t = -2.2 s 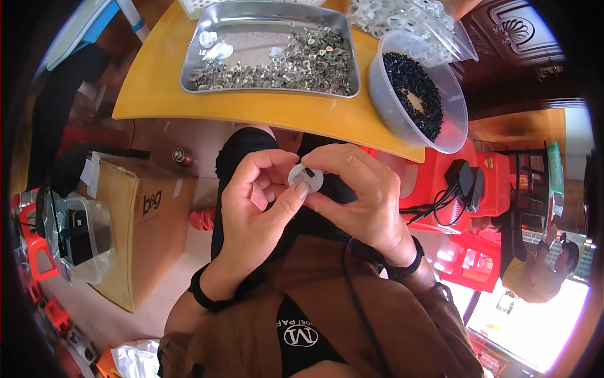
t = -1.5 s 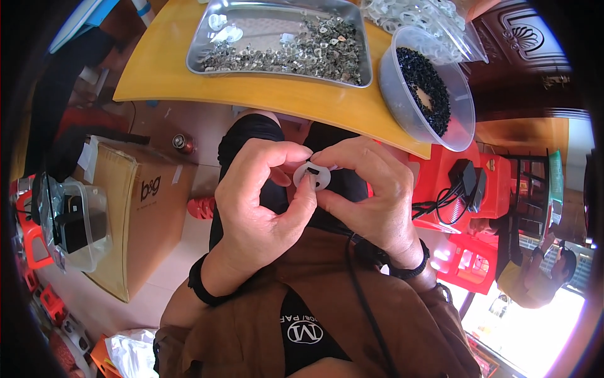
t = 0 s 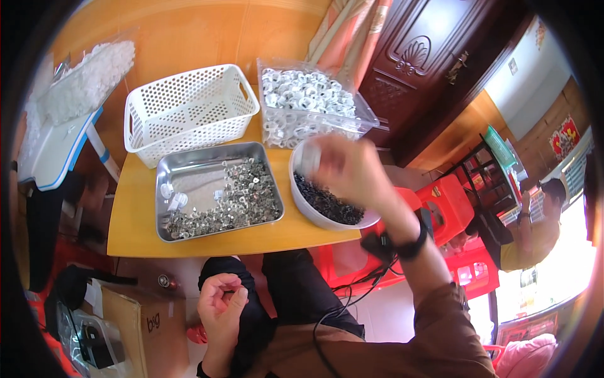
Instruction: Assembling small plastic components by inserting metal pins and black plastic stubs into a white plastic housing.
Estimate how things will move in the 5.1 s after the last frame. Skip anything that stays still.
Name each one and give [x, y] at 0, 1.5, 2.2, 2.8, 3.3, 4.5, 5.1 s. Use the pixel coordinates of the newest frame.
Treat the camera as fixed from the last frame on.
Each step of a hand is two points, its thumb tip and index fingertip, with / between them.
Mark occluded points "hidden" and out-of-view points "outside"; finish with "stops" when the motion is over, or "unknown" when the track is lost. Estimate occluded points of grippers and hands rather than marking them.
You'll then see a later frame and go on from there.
white round plastic housing: [178, 200] [178, 200] [193, 203] [212, 268] [214, 275] [206, 282] [209, 284]
left hand: [245, 291]/[234, 278] [267, 287]/[281, 286] [198, 285]/[209, 283] [205, 279]/[208, 266] [200, 276]/[214, 262] [203, 287]/[203, 270] [206, 289]/[206, 273]
right hand: [315, 175]/[316, 142] [267, 338]/[238, 334] [206, 199]/[203, 193] [221, 260]/[214, 258] [229, 270]/[219, 267] [256, 190]/[250, 191] [254, 191]/[250, 191]

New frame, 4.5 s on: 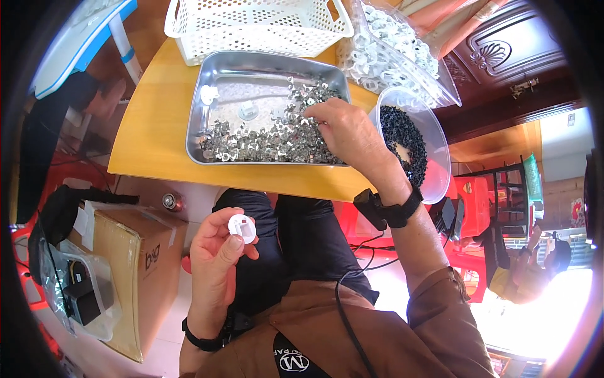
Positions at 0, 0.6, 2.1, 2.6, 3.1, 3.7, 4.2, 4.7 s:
white round plastic housing: [242, 229] [247, 231] [327, 244] [381, 261] [354, 266] [377, 266] [379, 266] [383, 275]
small metal pin: hidden hidden [359, 207] [379, 254] hidden hidden hidden hidden
left hand: [239, 237]/[238, 210] [242, 240]/[240, 214] [302, 256]/[298, 220] [351, 269]/[348, 233] [322, 249]/[318, 239] [350, 271]/[350, 238] [349, 274]/[350, 244] [351, 280]/[356, 252]
right hand: [323, 122]/[314, 120] [319, 122]/[312, 120] [365, 198]/[360, 193] [383, 255]/[391, 249] [361, 265]/[370, 262] [366, 263]/[371, 262] [365, 259]/[382, 270] [365, 268]/[384, 280]

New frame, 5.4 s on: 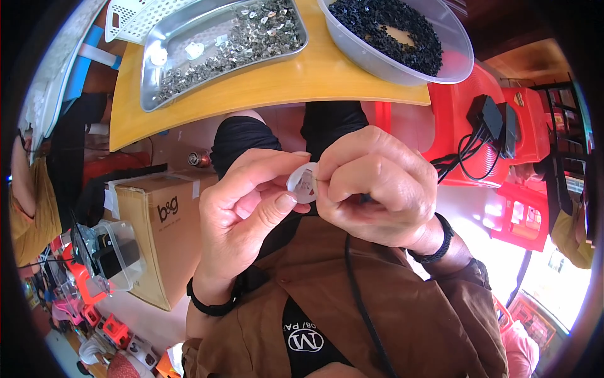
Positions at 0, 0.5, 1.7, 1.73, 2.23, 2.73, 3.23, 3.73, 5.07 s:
white round plastic housing: [304, 182] [286, 178] [285, 171] [285, 170] [292, 181] [299, 183] [268, 185] [257, 181] [282, 179]
left hand: [294, 199]/[302, 160] [281, 180]/[282, 156] [276, 163]/[277, 132] [277, 163]/[278, 132] [290, 177]/[290, 147] [258, 168]/[291, 148] [264, 181]/[266, 166] [253, 179]/[253, 160] [275, 197]/[269, 151]
right hand: [318, 176]/[342, 188] [313, 203]/[305, 193] [293, 192]/[281, 149] [294, 191]/[282, 151] [298, 199]/[290, 162] [303, 206]/[300, 160] [413, 59]/[411, 42] [392, 45]/[384, 37] [397, 48]/[397, 41]

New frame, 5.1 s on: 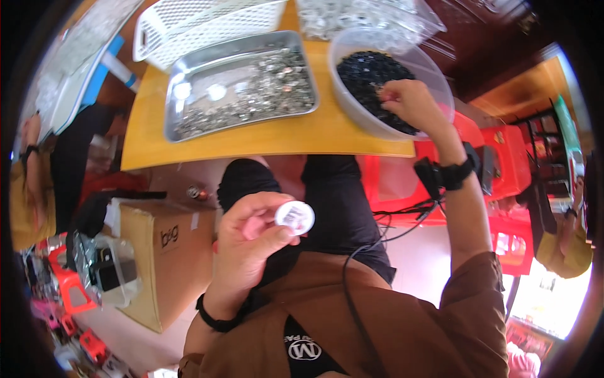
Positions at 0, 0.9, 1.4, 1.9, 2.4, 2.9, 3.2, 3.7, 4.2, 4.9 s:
white round plastic housing: [294, 218] [286, 213] [288, 205] [292, 216] [296, 224] [295, 226] [299, 230] [288, 215] [288, 207] [293, 208]
small black plastic stub: hidden [385, 106] [324, 181] [310, 197] [295, 212] [291, 213] [299, 219] [302, 210] [304, 206] [297, 203]
left hand: [289, 232]/[284, 195] [283, 226]/[280, 194] [285, 211]/[286, 189] [291, 212]/[292, 195] [291, 217]/[293, 205] [282, 217]/[292, 205] [289, 221]/[300, 207] [280, 217]/[287, 193] [279, 217]/[280, 182] [288, 219]/[284, 190]
right hand: [385, 105]/[386, 98] [387, 109]/[396, 98] [333, 185]/[341, 172] [307, 215]/[290, 191] [301, 218]/[296, 193] [300, 218]/[291, 204] [303, 223]/[298, 210] [305, 218]/[307, 207] [320, 209]/[316, 200] [312, 204]/[309, 196]

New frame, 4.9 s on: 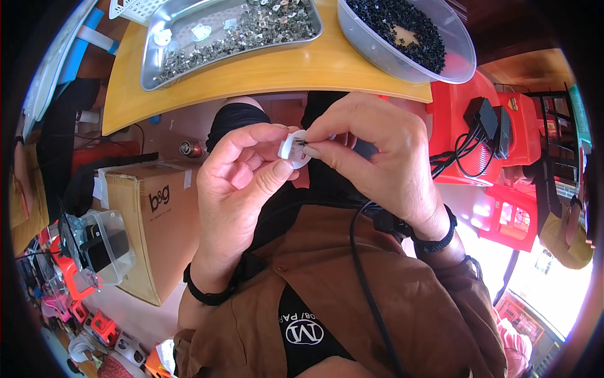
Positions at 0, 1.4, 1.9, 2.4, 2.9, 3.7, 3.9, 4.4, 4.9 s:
white round plastic housing: [295, 149] [304, 153] [288, 137] [300, 146] [299, 153] [299, 149] [297, 140] [302, 147] [303, 150]
small black plastic stub: [301, 143] [302, 142] [284, 130] [295, 145] [292, 154] [293, 152] [290, 140] [297, 151] [307, 151]
left hand: [289, 164]/[283, 127] [301, 168]/[298, 134] [282, 161]/[270, 125] [287, 157]/[285, 136] [293, 160]/[284, 144] [289, 158]/[277, 142] [286, 153]/[275, 137] [291, 161]/[282, 141] [299, 162]/[291, 146]
right hand: [320, 144]/[317, 134] [325, 139]/[326, 133] [305, 131]/[313, 115] [311, 143]/[308, 127] [314, 155]/[305, 141] [304, 153]/[300, 138] [301, 149]/[301, 129] [306, 152]/[308, 134] [318, 151]/[316, 138]

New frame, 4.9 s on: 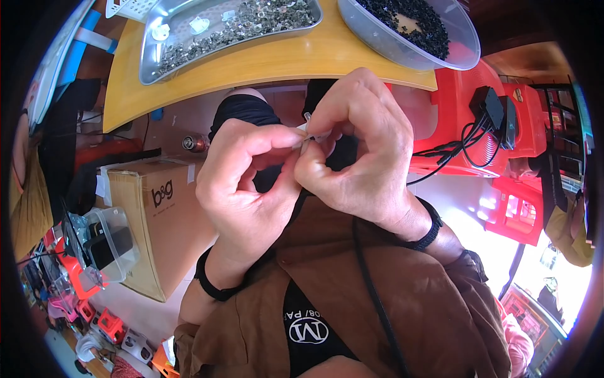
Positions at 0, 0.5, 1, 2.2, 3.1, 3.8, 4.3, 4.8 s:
white round plastic housing: [306, 138] [299, 131] [289, 150] [283, 145] [285, 150] [297, 142] [294, 149] [300, 144]
small black plastic stub: [311, 139] [296, 129] [286, 145] [277, 144] hidden [292, 137] [290, 141] [295, 147]
left hand: [302, 151]/[293, 133] [284, 138]/[280, 119] [279, 146]/[275, 135] [290, 149]/[274, 130] [283, 152]/[273, 136] [274, 141]/[280, 123] [278, 145]/[283, 128] [293, 154]/[283, 140]
right hand: [322, 138]/[319, 125] [307, 133]/[311, 114] [309, 153]/[303, 129] [304, 153]/[299, 134] [305, 153]/[303, 138] [315, 144]/[311, 118] [312, 147]/[308, 125] [307, 148]/[310, 129]

